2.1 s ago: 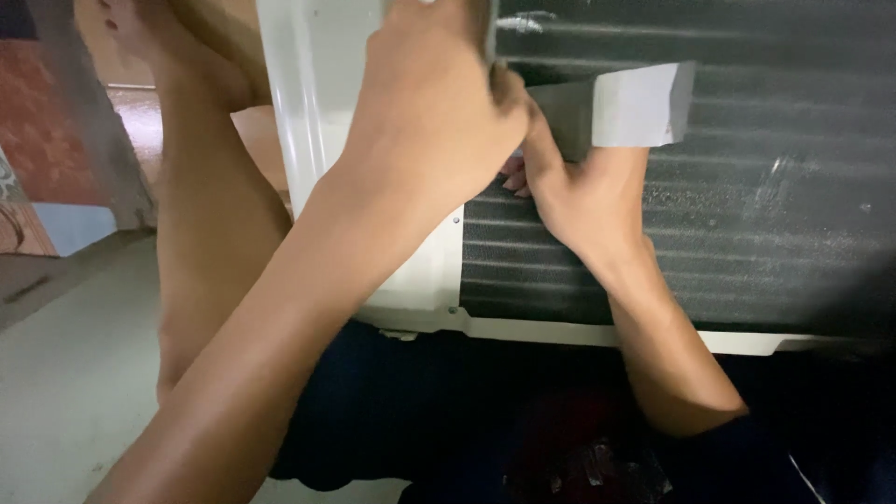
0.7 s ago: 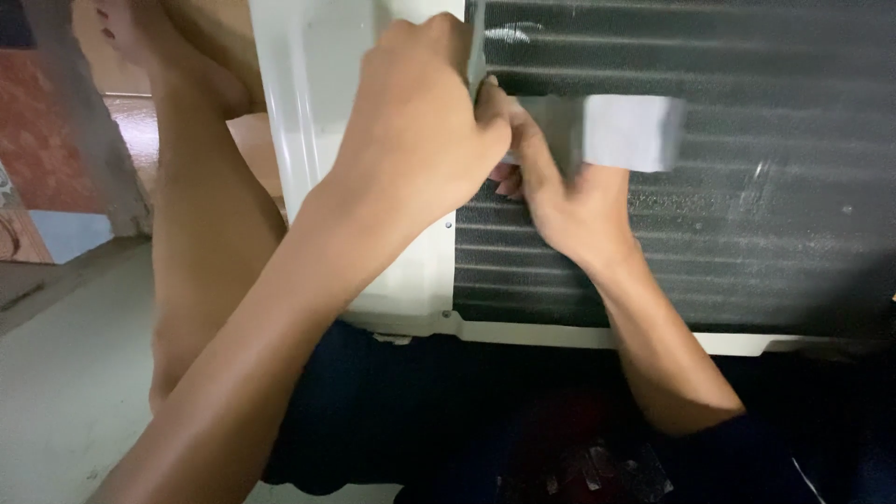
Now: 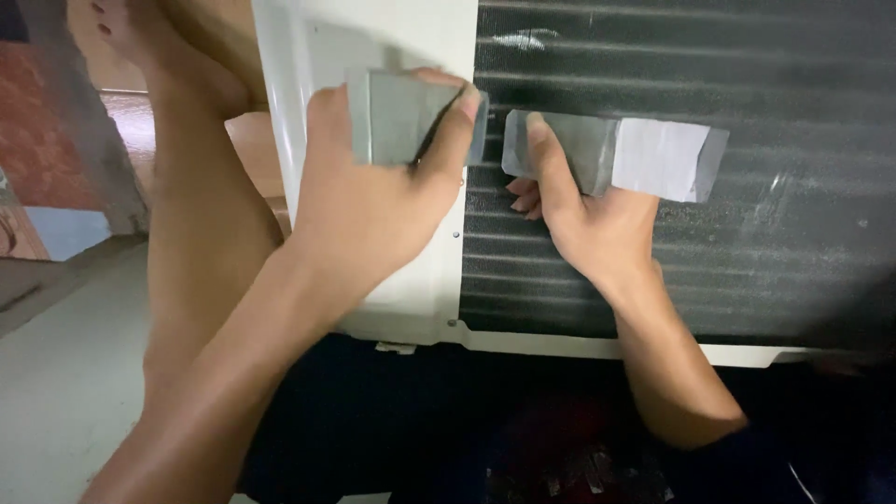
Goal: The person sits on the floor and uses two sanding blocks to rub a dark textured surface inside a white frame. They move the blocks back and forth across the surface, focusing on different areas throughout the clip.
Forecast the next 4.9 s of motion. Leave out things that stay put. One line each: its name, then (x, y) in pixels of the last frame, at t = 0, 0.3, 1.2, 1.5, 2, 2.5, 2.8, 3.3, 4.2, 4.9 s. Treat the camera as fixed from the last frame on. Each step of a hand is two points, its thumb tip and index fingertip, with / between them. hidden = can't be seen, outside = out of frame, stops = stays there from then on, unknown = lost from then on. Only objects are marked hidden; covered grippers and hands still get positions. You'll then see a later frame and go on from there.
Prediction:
plain gray metal plate: (413, 119) (394, 174) (411, 155) (414, 154) (420, 158) (425, 154) (422, 152) (425, 155) (436, 160) (425, 158)
gray metal plate with white band: (616, 155) (610, 152) (605, 152) (598, 156) (592, 157) (587, 157) (585, 156) (583, 156) (572, 163) (602, 165)
left hand: (461, 106)/(472, 112) (454, 154)/(456, 127) (468, 148)/(463, 111) (469, 151)/(465, 113) (468, 153)/(468, 114) (466, 150)/(471, 116) (465, 149)/(470, 115) (467, 153)/(471, 122) (458, 150)/(465, 121) (472, 151)/(474, 115)
right hand: (536, 132)/(537, 151) (522, 128)/(538, 125) (522, 138)/(532, 137) (514, 144)/(531, 133) (509, 140)/(523, 137) (511, 142)/(529, 125) (508, 138)/(522, 133) (506, 138)/(514, 147) (506, 142)/(518, 126) (522, 138)/(509, 161)

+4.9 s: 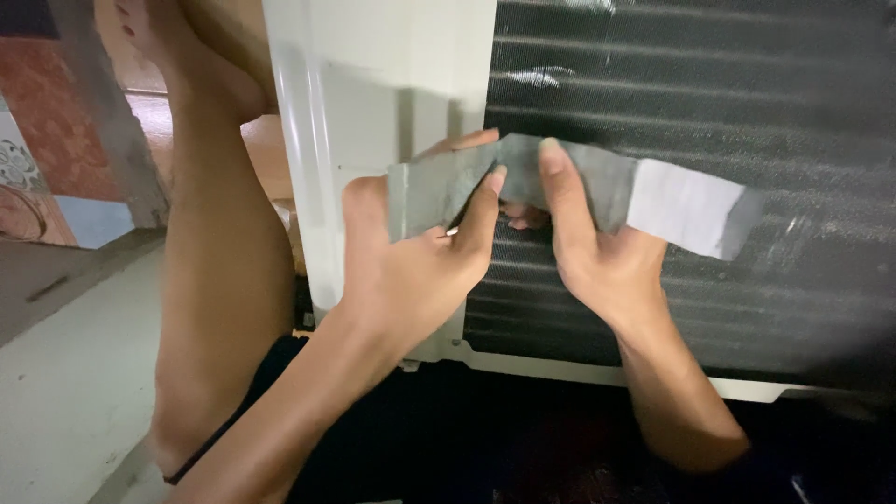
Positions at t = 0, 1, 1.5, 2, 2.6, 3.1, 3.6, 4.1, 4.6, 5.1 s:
gray metal plate with white band: (631, 195) (604, 186) (604, 186) (592, 182) (591, 182) (598, 190) (599, 187) (592, 184) (589, 184) (585, 189)
left hand: (491, 181)/(493, 141) (480, 180)/(483, 144) stops
right hand: (544, 163)/(530, 184) (532, 161)/(542, 155) (531, 160)/(538, 166) (522, 151)/(521, 166) (522, 157)/(518, 174) (526, 158)/(519, 181) (529, 153)/(528, 174) (527, 152)/(524, 175) (526, 150)/(524, 175) (525, 147)/(519, 188)

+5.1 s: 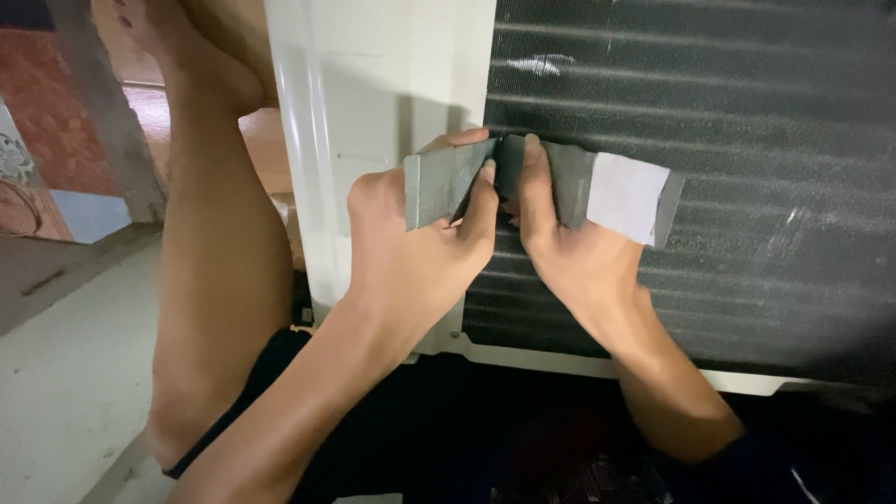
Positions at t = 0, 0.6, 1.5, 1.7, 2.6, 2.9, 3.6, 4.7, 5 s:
plain gray metal plate: (447, 182) (435, 177) (443, 180) (435, 174) (447, 160) (441, 156) (435, 155) (439, 166) (437, 169)
left hand: (481, 174)/(488, 145) (479, 174)/(480, 141) (477, 173)/(485, 141) (481, 163)/(485, 129) (477, 160)/(482, 134) (477, 161)/(480, 132) (472, 153)/(477, 128) (476, 165)/(482, 130) (476, 167)/(483, 137)
right hand: (530, 146)/(523, 188) (529, 151)/(536, 163) (530, 146)/(530, 166) (527, 147)/(527, 166) (524, 150)/(530, 161) (524, 154)/(533, 159) (529, 148)/(531, 159) stops

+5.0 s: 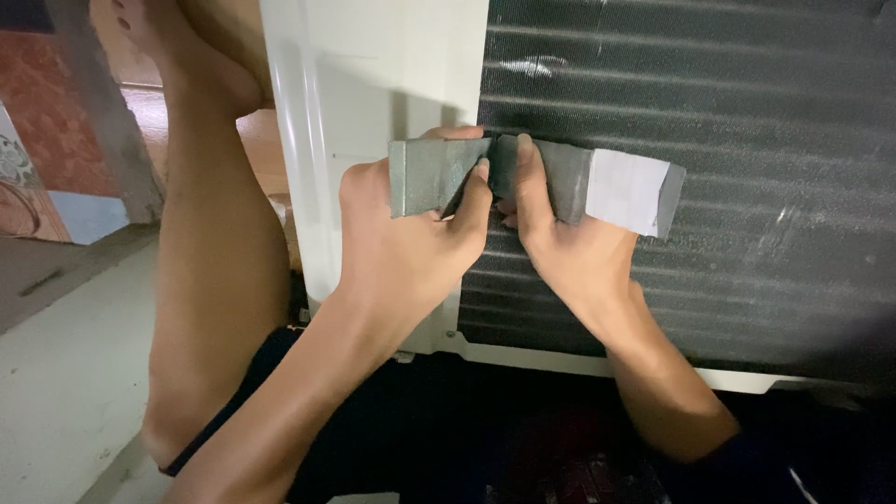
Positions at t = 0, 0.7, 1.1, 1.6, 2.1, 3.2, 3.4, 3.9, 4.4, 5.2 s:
right hand: (521, 151)/(524, 171) (523, 152)/(527, 165) (519, 152)/(518, 180) (521, 153)/(518, 170) (523, 163)/(514, 162) (521, 157)/(529, 155) (522, 154)/(527, 167) (521, 152)/(531, 164) (523, 153)/(530, 154) (520, 152)/(528, 154)

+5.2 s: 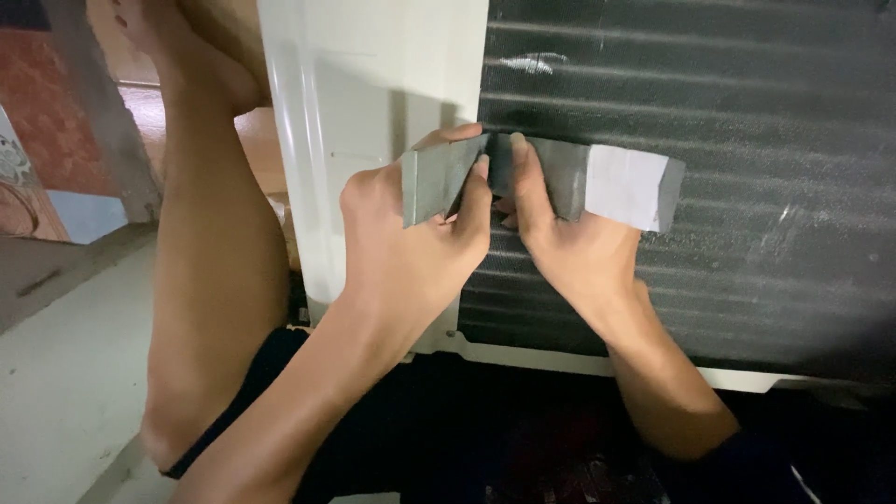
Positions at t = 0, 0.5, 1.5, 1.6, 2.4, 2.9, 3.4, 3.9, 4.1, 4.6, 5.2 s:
plain gray metal plate: (440, 179) (436, 172) (431, 165) (430, 165) (435, 169) (438, 170) (451, 173) (434, 163) (433, 162) (431, 167) (436, 170)
right hand: (520, 152)/(528, 154) (519, 147)/(521, 170) (523, 150)/(528, 164) (524, 151)/(531, 156) (515, 146)/(522, 164) (519, 139)/(521, 164) (513, 139)/(518, 159) (513, 145)/(508, 168) (522, 145)/(518, 152) (522, 146)/(529, 151) (517, 144)/(524, 163)

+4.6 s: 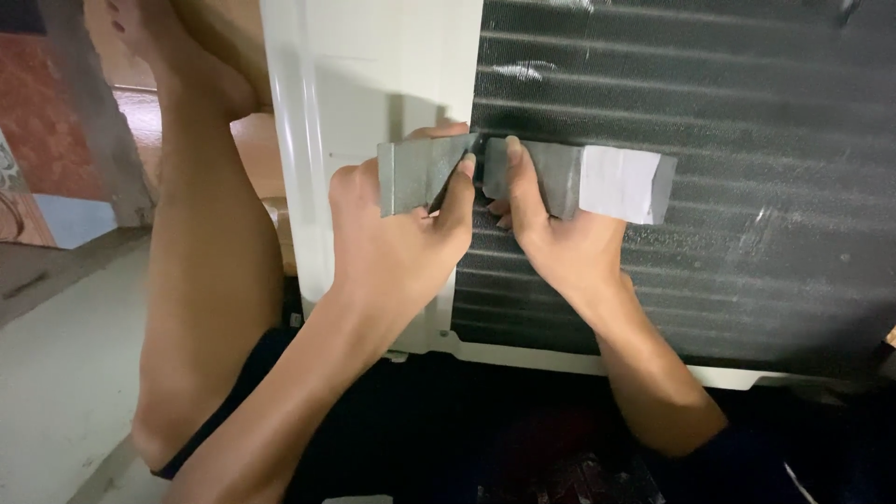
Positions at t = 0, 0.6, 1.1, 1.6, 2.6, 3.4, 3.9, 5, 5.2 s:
right hand: (511, 155)/(517, 160) (506, 153)/(512, 171) (505, 150)/(506, 187) (502, 153)/(512, 172) (506, 149)/(510, 158) (510, 149)/(507, 171) stops

